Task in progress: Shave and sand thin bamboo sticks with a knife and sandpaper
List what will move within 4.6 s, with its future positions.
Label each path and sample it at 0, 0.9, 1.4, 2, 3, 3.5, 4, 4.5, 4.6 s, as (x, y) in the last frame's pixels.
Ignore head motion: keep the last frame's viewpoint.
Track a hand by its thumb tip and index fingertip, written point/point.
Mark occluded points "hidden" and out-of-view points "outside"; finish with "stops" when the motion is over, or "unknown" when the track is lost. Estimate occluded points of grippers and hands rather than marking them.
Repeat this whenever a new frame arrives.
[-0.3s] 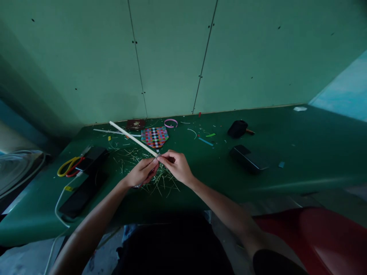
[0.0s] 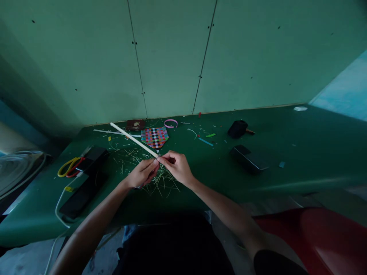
red-handled knife: (148, 174) (148, 174) (148, 174) (148, 174) (148, 174) (148, 173) (147, 173) (148, 171) (143, 165)
left hand: (159, 160)/(154, 172) (158, 160)/(154, 172) (157, 161)/(154, 173) (157, 161)/(154, 173) (157, 160)/(154, 173) (157, 159)/(154, 171) (157, 158)/(154, 171) (155, 156)/(152, 169) (150, 152)/(148, 165)

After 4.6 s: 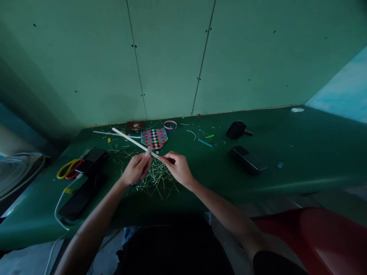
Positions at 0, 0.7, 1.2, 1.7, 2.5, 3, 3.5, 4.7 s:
thin bamboo stick: (140, 145) (173, 144) (172, 141) (177, 132) (175, 136) stops
red-handled knife: (142, 167) (146, 161) (141, 158) (143, 137) (145, 139) stops
left hand: (150, 154)/(148, 166) (152, 162)/(153, 162) (146, 155)/(146, 161) (145, 140)/(149, 137) (133, 152)/(129, 145) (135, 155)/(128, 149) (133, 154)/(128, 149) unknown
right hand: (159, 158)/(159, 162) (171, 145)/(170, 147) (168, 138)/(163, 139) (178, 135)/(174, 132) (176, 137)/(172, 133) (175, 140)/(170, 133) stops

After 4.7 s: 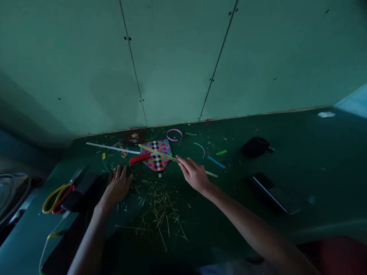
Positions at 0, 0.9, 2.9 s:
right hand: (180, 165)/(174, 157) (179, 167)/(173, 162) (176, 167)/(170, 163)

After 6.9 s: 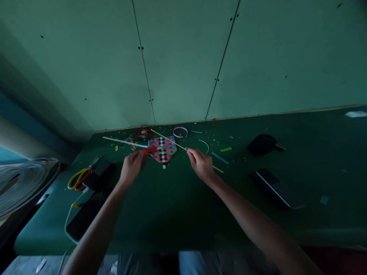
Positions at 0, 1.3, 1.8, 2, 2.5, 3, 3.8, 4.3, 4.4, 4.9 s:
thin bamboo stick: (187, 150) (187, 155) (184, 157) (184, 155) (177, 158) (174, 165) (165, 175) (161, 177) (159, 178) (160, 175)
brown sandpaper with blue backing: (143, 134) (122, 158) (131, 156) (135, 155) (144, 153) (156, 153) (153, 157) (142, 153) (134, 150) (135, 150)
left hand: (140, 149)/(139, 149) (115, 170)/(113, 174) unknown
right hand: (188, 154)/(184, 151) (187, 156)/(183, 153) (183, 159)/(180, 157) (184, 158)/(181, 156) (174, 155)/(175, 156) (170, 162)/(174, 164) (161, 174)/(163, 175) (159, 182)/(157, 184) (159, 183)/(155, 186) (160, 177)/(159, 185)

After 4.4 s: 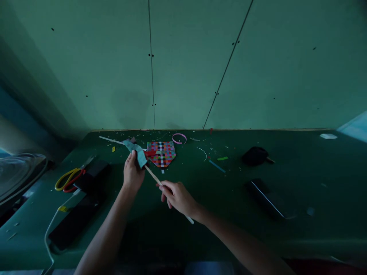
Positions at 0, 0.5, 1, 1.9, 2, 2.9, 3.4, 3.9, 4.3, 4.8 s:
thin bamboo stick: (159, 182) (161, 178) (159, 182) (159, 176) (154, 179) (149, 155) (144, 151) (137, 159) stops
brown sandpaper with blue backing: (135, 151) (136, 151) (132, 151) (138, 152) (125, 150) (154, 160) (152, 158) (131, 151) (141, 154) (136, 161)
left hand: (134, 150)/(137, 150) (137, 151)/(143, 151) (133, 150)/(140, 149) (138, 152)/(145, 152) (127, 150)/(134, 149) (151, 157)/(156, 160) (144, 154)/(149, 155) (135, 152)/(141, 151) (144, 154)/(146, 153) (120, 153)/(141, 148)
right hand: (159, 187)/(155, 190) (161, 180)/(159, 189) (161, 183)/(161, 192) (164, 182)/(165, 190) (161, 185)/(161, 193) (164, 177)/(167, 187) (161, 178)/(163, 191) (160, 181)/(162, 191) (162, 180)/(163, 190) (161, 181)/(163, 193)

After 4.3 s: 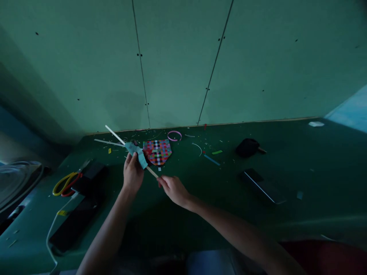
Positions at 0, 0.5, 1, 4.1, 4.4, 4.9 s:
thin bamboo stick: (138, 160) (135, 160) (135, 155) (148, 143) (143, 147) (144, 150)
brown sandpaper with blue backing: (136, 154) (131, 161) (133, 160) hidden (145, 156) (145, 157)
left hand: (139, 153)/(141, 152) (115, 154)/(135, 148) (116, 153)/(135, 148) unknown
right hand: (158, 177)/(160, 187) (157, 178)/(160, 190) (161, 175)/(159, 179) (167, 170)/(163, 170) (165, 172)/(161, 171) (163, 175)/(159, 173)

